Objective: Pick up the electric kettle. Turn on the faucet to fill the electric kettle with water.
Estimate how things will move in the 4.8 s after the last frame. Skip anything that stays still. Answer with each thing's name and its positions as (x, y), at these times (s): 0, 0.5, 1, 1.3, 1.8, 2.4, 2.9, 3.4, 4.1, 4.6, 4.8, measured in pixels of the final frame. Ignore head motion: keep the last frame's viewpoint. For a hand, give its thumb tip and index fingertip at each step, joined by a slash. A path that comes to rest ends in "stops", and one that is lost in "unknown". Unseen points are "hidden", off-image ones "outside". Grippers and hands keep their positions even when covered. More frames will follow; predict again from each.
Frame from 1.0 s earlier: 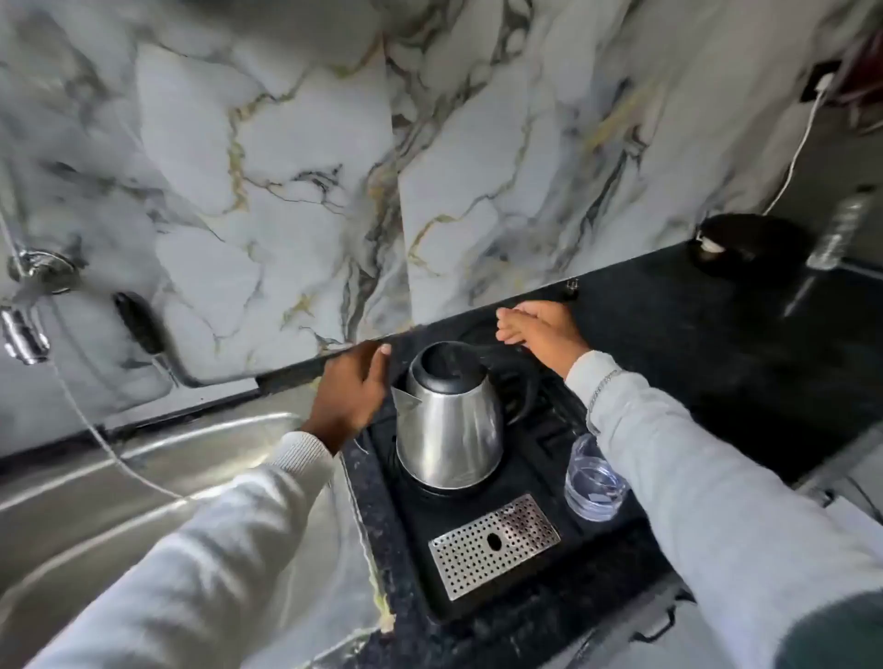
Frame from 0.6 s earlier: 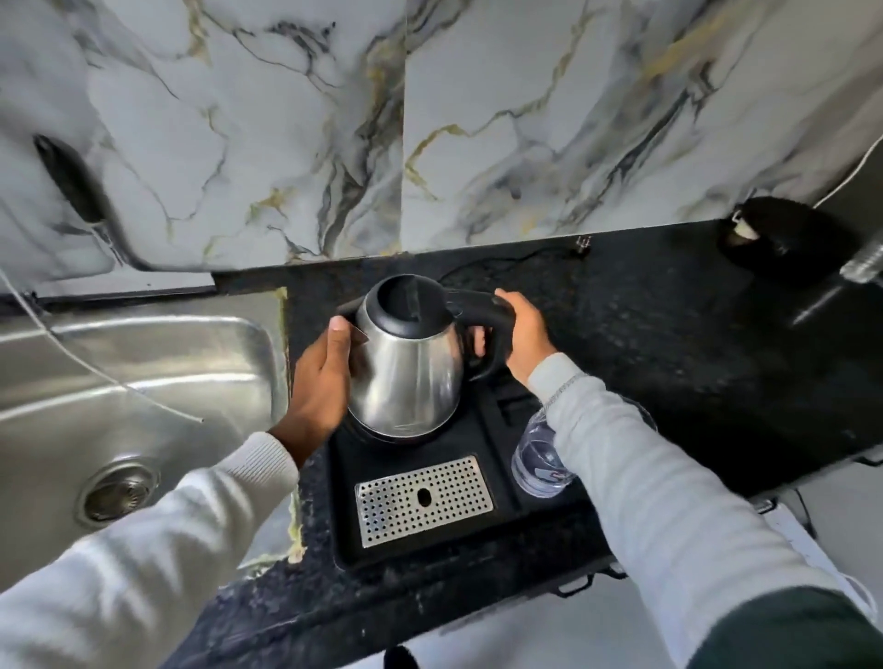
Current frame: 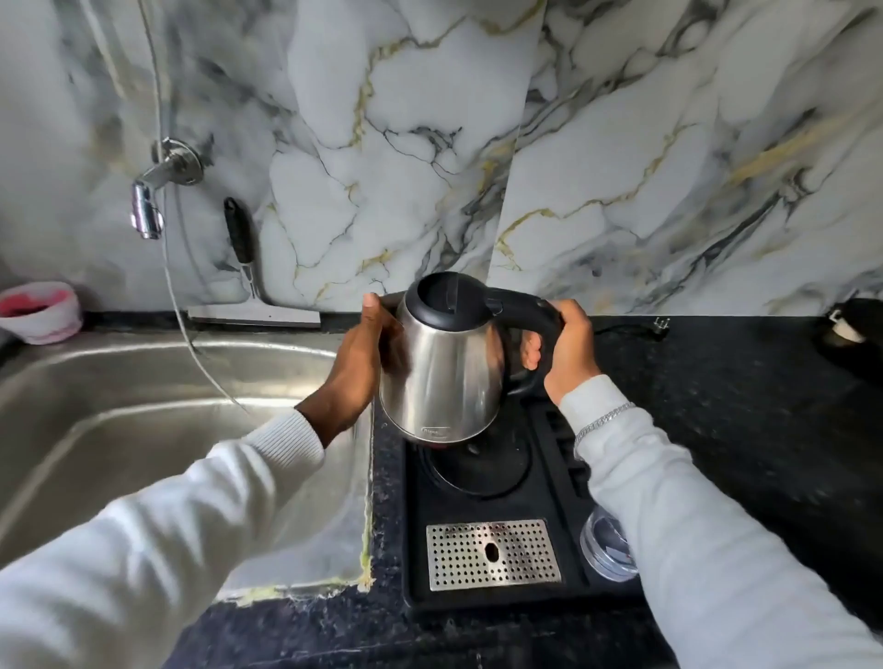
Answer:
stainless steel electric kettle: (444, 364) (226, 355) (147, 325) (139, 308) (171, 314) (150, 312) (149, 309) (146, 308) (147, 310) (149, 318) (124, 313)
left hand: (371, 293)/(396, 348) (201, 277)/(196, 250) (166, 276)/(151, 256) (200, 260)/(224, 193) (126, 224)/(154, 222) (147, 218)/(163, 225) (115, 182)/(137, 199) (133, 206)/(140, 210) (153, 221)/(137, 220) (123, 187)/(129, 186) (157, 234)/(143, 191)
right hand: (545, 304)/(534, 335) (351, 290)/(330, 312) (263, 301)/(250, 316) (274, 294)/(254, 297) (267, 286)/(249, 312) (250, 277)/(235, 301) (248, 272)/(234, 298) (246, 269)/(230, 294) (247, 273)/(230, 295) (247, 277)/(229, 299) (244, 284)/(233, 300)

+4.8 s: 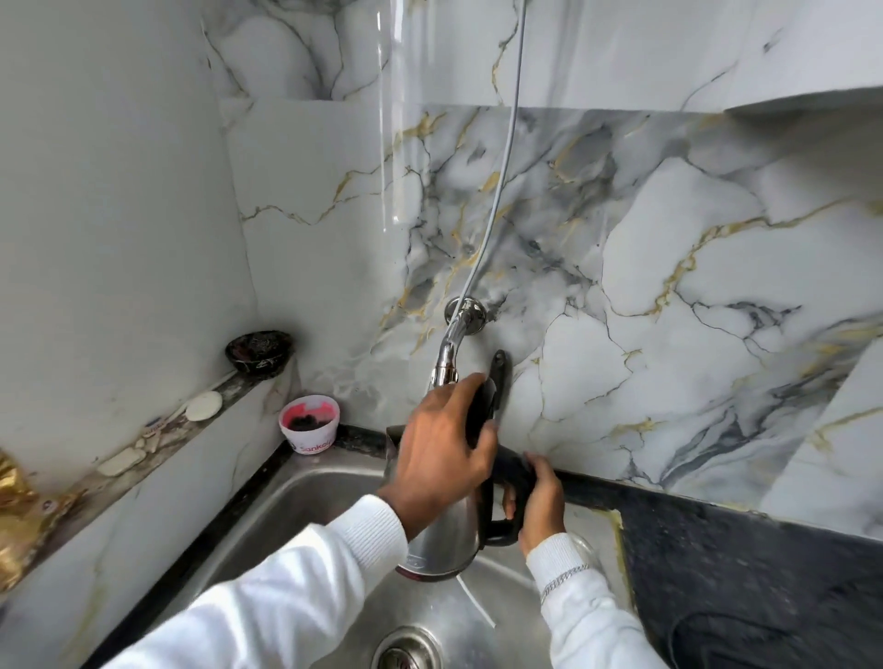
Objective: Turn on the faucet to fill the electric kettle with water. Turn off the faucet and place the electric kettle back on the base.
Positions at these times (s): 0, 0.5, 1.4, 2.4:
stainless steel electric kettle: (441, 499) (484, 533) (801, 660) outside
left hand: (492, 423)/(483, 374) (498, 471)/(469, 414) (724, 563)/(770, 603) outside
right hand: (524, 459)/(515, 479) (613, 491)/(590, 525) outside outside

